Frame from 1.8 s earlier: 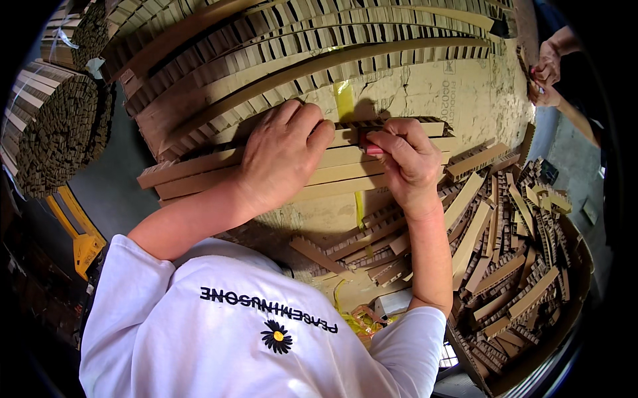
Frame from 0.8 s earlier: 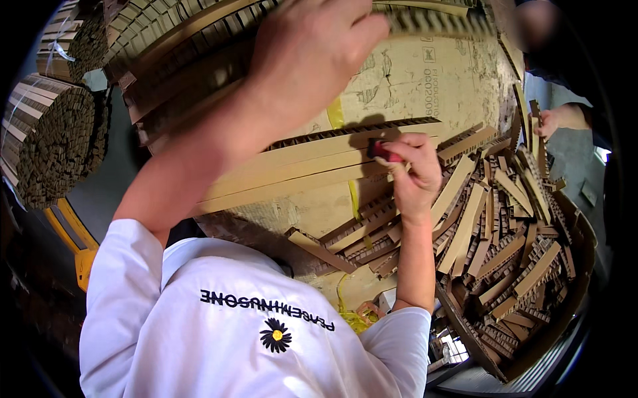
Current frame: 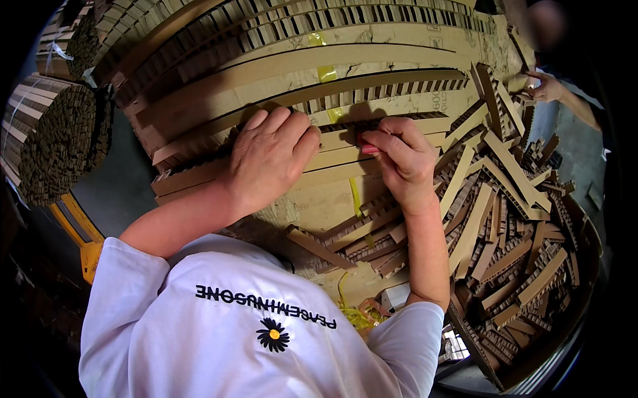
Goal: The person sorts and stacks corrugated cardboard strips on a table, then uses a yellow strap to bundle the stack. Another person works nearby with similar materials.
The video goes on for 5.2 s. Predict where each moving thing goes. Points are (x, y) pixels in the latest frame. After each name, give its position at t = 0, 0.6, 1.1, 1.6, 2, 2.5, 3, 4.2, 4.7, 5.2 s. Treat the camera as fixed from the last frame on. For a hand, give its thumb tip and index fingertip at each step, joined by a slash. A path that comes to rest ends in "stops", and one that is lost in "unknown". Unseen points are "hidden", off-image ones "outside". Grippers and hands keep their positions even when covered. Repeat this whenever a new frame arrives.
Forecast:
small red and black cutter: (368, 145) (372, 144) (370, 144) (381, 158) (373, 158) (371, 159) (374, 157) (374, 177) (373, 176) (378, 179)
pair of long cardboard strips: (317, 169) (317, 169) (317, 169) (317, 169) (317, 169) (317, 169) (303, 169) (305, 165) (307, 165) (304, 155)
left hand: (305, 149)/(308, 140) (302, 145)/(307, 139) (304, 144)/(305, 140) (302, 141)/(304, 139) (304, 138)/(304, 138) (355, 36)/(372, 15) (281, 169)/(288, 151) (275, 187)/(289, 174) (278, 186)/(292, 174) (280, 181)/(294, 169)
right hand: (375, 146)/(369, 135) (377, 147)/(371, 135) (370, 144)/(372, 132) (379, 159)/(380, 150) (371, 163)/(376, 152) (372, 160)/(376, 153) (371, 157)/(374, 148) (371, 175)/(376, 169) stops

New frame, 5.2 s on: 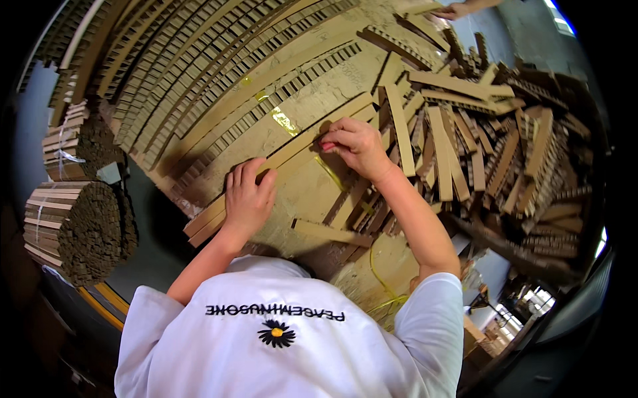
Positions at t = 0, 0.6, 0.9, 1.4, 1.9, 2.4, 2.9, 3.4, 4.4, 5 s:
small red and black cutter: (327, 144) (377, 274) (381, 287) stops
pair of long cardboard strips: (282, 164) (282, 108) (252, 44) (243, 68) hidden hidden hidden hidden hidden hidden
yellow plastic strap: (284, 121) (284, 121) (284, 121) (297, 115) (381, 98) hidden hidden outside outside hidden
stack of long corrugated cardboard strips: (174, 65) (174, 65) (174, 65) (174, 65) (174, 65) outside outside outside outside hidden
left hand: (270, 188)/(273, 172) (249, 171)/(248, 152) (235, 115)/(230, 85) (157, 219)/(149, 206) (49, 148)/(47, 142) unknown
right hand: (328, 148)/(329, 142) (385, 280)/(390, 281) (360, 219)/(366, 210) (315, 155)/(320, 152) (459, 109)/(445, 94) unknown

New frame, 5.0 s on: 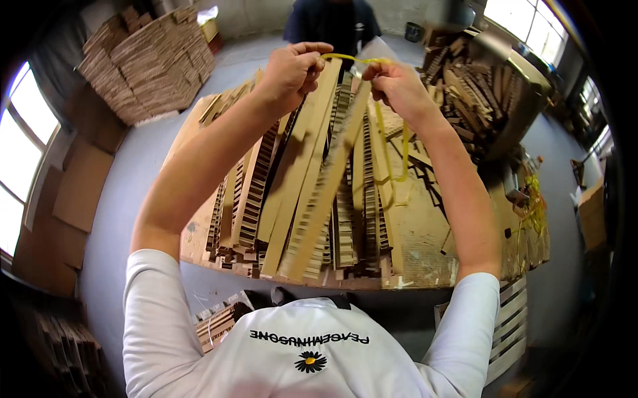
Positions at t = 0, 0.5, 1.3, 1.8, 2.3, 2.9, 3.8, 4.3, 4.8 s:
yellow plastic strap: (351, 59) (409, 51) (384, 99) (383, 106) (330, 100) (301, 100) (338, 131) (366, 121) (380, 115)
stack of long corrugated cardboard strips: (304, 179) (347, 179) (319, 176) (319, 187) (306, 187) (302, 175) (331, 170) (341, 168) (340, 170)
left hand: (322, 62)/(331, 51) (353, 69)/(354, 64) (368, 64)/(363, 52) (379, 85)/(380, 69) (332, 140)/(321, 113) (245, 173)/(262, 175) (263, 176)/(265, 170) (351, 142)/(351, 133) (382, 122)/(384, 128)
right hand: (371, 82)/(361, 80) (461, 56)/(446, 45) (354, 111)/(348, 110) (367, 113)/(361, 119) (339, 86)/(338, 103) (352, 48)/(346, 64) (381, 89)/(384, 103) (379, 93)/(378, 110) (378, 110)/(370, 117)

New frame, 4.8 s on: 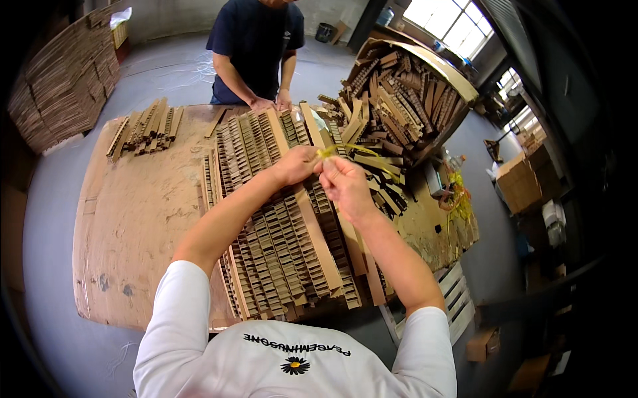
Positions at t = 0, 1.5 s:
yellow plastic strap: (326, 152) (281, 175)
stack of long corrugated cardboard strips: (284, 214) (276, 240)
left hand: (325, 156)/(325, 160) (235, 145)/(238, 171)
right hand: (331, 153)/(321, 161) (348, 296)/(353, 276)

